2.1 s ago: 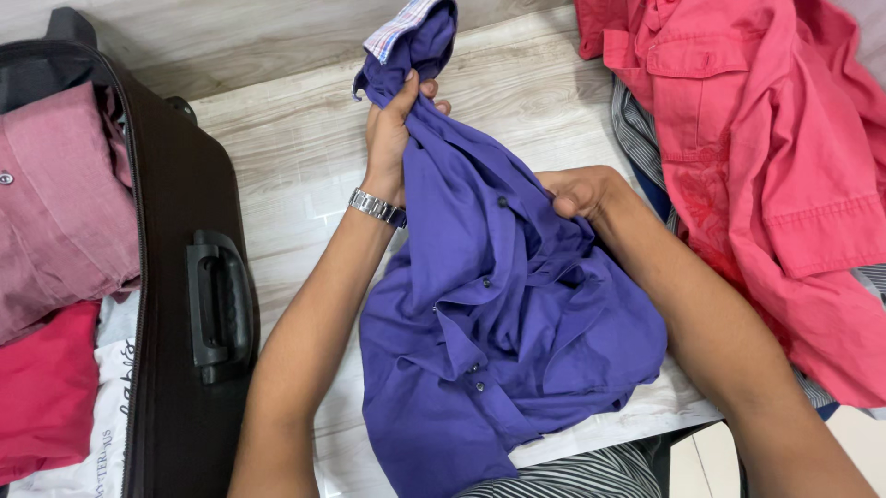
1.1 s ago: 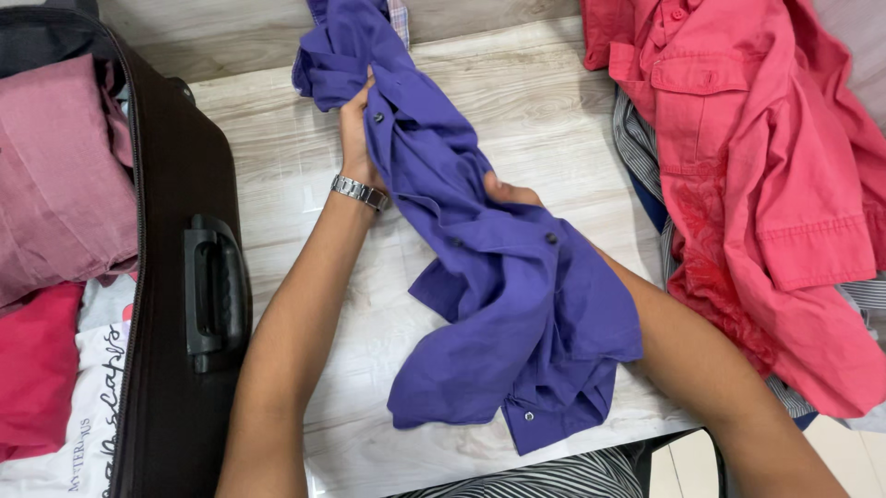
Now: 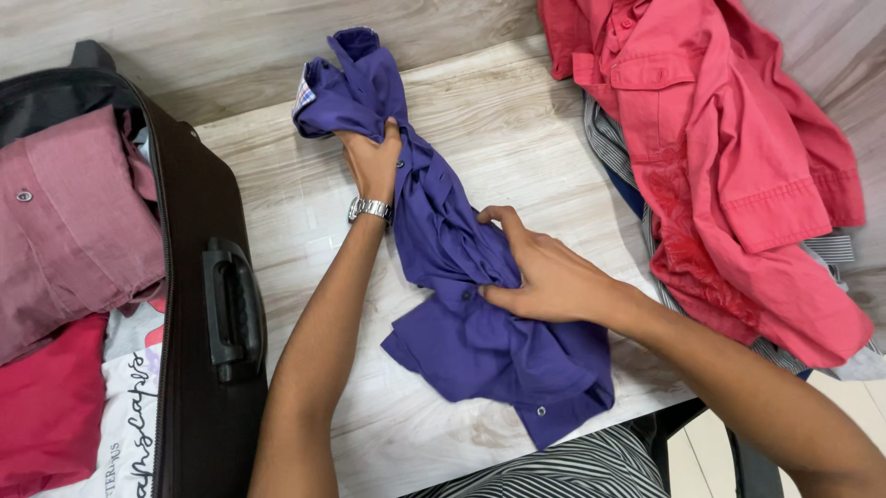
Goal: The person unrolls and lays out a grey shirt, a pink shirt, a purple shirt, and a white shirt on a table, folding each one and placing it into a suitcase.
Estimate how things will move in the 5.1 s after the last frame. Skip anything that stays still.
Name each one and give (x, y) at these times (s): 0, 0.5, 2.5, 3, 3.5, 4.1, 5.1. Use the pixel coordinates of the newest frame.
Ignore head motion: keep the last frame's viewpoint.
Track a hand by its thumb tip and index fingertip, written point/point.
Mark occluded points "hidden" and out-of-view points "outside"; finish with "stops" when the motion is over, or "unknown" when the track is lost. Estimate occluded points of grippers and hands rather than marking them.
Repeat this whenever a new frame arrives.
purple button-up shirt: (468, 263) (487, 265) (882, 125) (885, 101) (864, 105) (806, 157) (806, 157)
left hand: (391, 122)/(340, 114) (391, 119)/(342, 116) outside unknown
right hand: (486, 296)/(486, 217) (536, 321)/(489, 221) (731, 133)/(793, 48) (763, 136)/(789, 50) (737, 125)/(788, 50) (610, 185)/(639, 97) (128, 316)/(131, 295)

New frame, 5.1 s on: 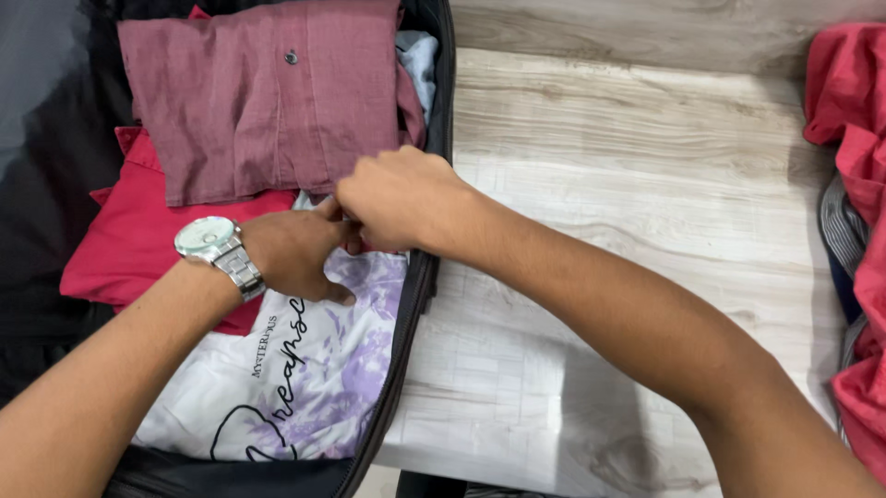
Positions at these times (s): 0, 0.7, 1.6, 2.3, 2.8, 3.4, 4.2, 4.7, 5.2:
white and lilac printed t-shirt: (284, 367) (284, 367) (284, 367) (299, 369) (325, 297) (772, 184) (726, 318) (714, 136) (670, 294)
left hand: (345, 301)/(351, 254) (304, 244)/(341, 225) (268, 259)/(300, 241) (341, 296)/(359, 257) (331, 190)/(341, 159) (721, 394)/(705, 224) (713, 294)/(687, 253) (646, 249)/(667, 217) (649, 221)/(670, 185)
right hand: (358, 232)/(362, 213) (373, 271)/(381, 245) (335, 240)/(348, 181) (382, 303)/(381, 250) (334, 190)/(350, 157) outside outside outside/(873, 213) (753, 229)/(746, 180)

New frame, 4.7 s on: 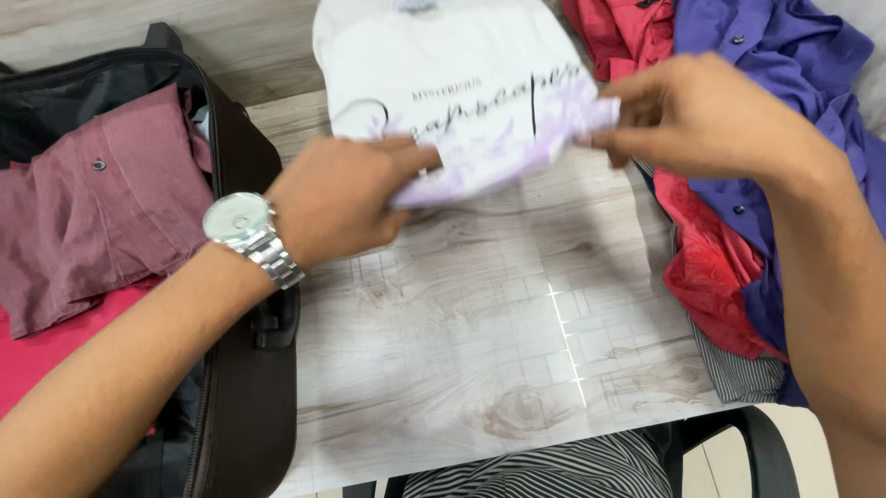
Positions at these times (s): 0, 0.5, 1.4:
white and lilac printed t-shirt: (457, 104) (509, 243) (497, 225)
left hand: (414, 208)/(426, 178) (468, 186)/(481, 151) (418, 150)/(427, 132)
right hand: (589, 152)/(577, 130) (540, 168)/(532, 131) (529, 139)/(533, 110)

